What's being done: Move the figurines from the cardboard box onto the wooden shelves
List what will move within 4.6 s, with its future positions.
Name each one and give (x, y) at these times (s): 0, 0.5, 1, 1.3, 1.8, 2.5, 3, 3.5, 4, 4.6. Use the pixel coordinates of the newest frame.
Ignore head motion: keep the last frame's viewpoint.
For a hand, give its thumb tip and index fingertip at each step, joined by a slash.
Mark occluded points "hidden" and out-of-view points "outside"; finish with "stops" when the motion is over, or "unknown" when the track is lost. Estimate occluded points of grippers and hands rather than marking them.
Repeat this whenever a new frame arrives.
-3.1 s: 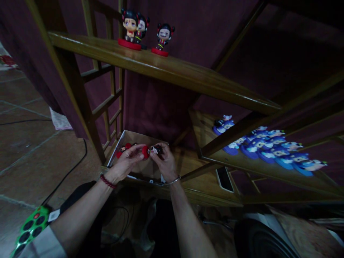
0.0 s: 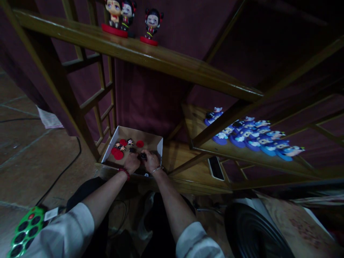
black-haired figurine with red base: (142, 156) (141, 156) (141, 156) (141, 157) (141, 158) (143, 156) (146, 158) (149, 157) (150, 161) hidden
left hand: (136, 160)/(139, 160) (137, 159)/(139, 157) (136, 159)/(140, 157) (136, 159)/(140, 157) (137, 162)/(139, 156) (136, 161)/(141, 155) (139, 165)/(145, 161) (145, 168)/(146, 161) (144, 181)/(143, 168) unknown
right hand: (144, 158)/(141, 153) (144, 159)/(140, 154) (145, 160)/(140, 154) (144, 161)/(139, 154) (146, 161)/(140, 154) (146, 160)/(143, 152) (148, 163)/(144, 154) (152, 168)/(149, 152) (150, 186)/(153, 156) unknown

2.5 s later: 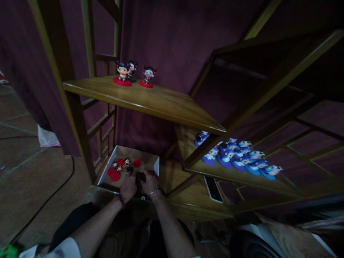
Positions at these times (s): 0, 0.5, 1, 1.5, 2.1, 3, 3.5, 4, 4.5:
black-haired figurine with red base: (140, 177) (143, 179) (145, 179) (146, 186) (163, 168) (192, 79) (175, 77) (174, 83) (172, 85)
left hand: (132, 182)/(137, 176) (135, 187)/(141, 182) (141, 190)/(143, 183) (141, 203)/(140, 191) (150, 204)/(150, 170) (178, 103)/(176, 94) (165, 81)/(166, 83) (181, 99)/(168, 93) (189, 98)/(170, 94)
right hand: (142, 181)/(139, 172) (144, 185)/(141, 175) (148, 190)/(146, 174) (146, 208)/(149, 179) (160, 202)/(168, 156) (179, 116)/(190, 77) (170, 92)/(177, 66) (169, 92)/(176, 72) (171, 95)/(180, 70)

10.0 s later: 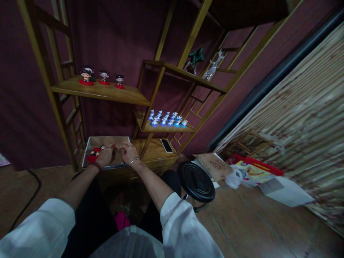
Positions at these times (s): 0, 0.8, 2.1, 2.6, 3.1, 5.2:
left hand: (113, 152)/(118, 150) (100, 159)/(101, 157) (99, 152)/(99, 148) (97, 151)/(99, 148) (99, 153)/(101, 148) (101, 146)/(103, 146)
right hand: (123, 150)/(118, 148) (111, 159)/(107, 157) (109, 153)/(108, 149) (107, 153)/(106, 150) (108, 154)/(107, 151) (110, 147)/(110, 146)

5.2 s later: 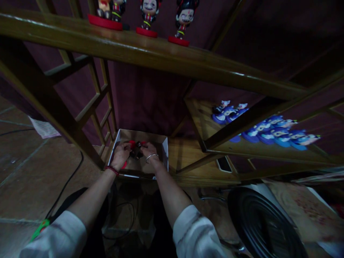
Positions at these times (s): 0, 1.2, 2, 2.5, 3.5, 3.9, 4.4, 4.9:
black-haired figurine with red base: (138, 150) (149, 151) (153, 149) (153, 149) (153, 149) (151, 151) (150, 153) (151, 154)
left hand: (130, 146)/(133, 144) (144, 152)/(145, 147) (146, 155)/(145, 149) (147, 153)/(148, 150) (144, 157)/(143, 152) (145, 161)/(148, 153) (146, 161)/(146, 157) (145, 160)/(145, 156)
right hand: (141, 148)/(141, 145) (147, 152)/(150, 148) (154, 148)/(156, 142) (154, 147)/(156, 143) (153, 147)/(155, 142) (151, 153)/(151, 146) (150, 155)/(149, 149) (150, 155)/(150, 150)

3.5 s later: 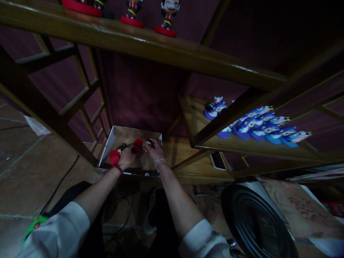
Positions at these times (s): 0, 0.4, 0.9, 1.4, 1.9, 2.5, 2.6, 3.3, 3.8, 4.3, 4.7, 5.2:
right hand: (147, 143)/(149, 139) (144, 150)/(145, 142) (143, 152)/(143, 145) (144, 152)/(144, 146) (144, 150)/(145, 145) (143, 150)/(145, 144) (143, 150)/(145, 144) (144, 149)/(147, 143) (143, 147)/(147, 141) (143, 145)/(149, 140) (143, 146)/(148, 140) (141, 148)/(145, 141)

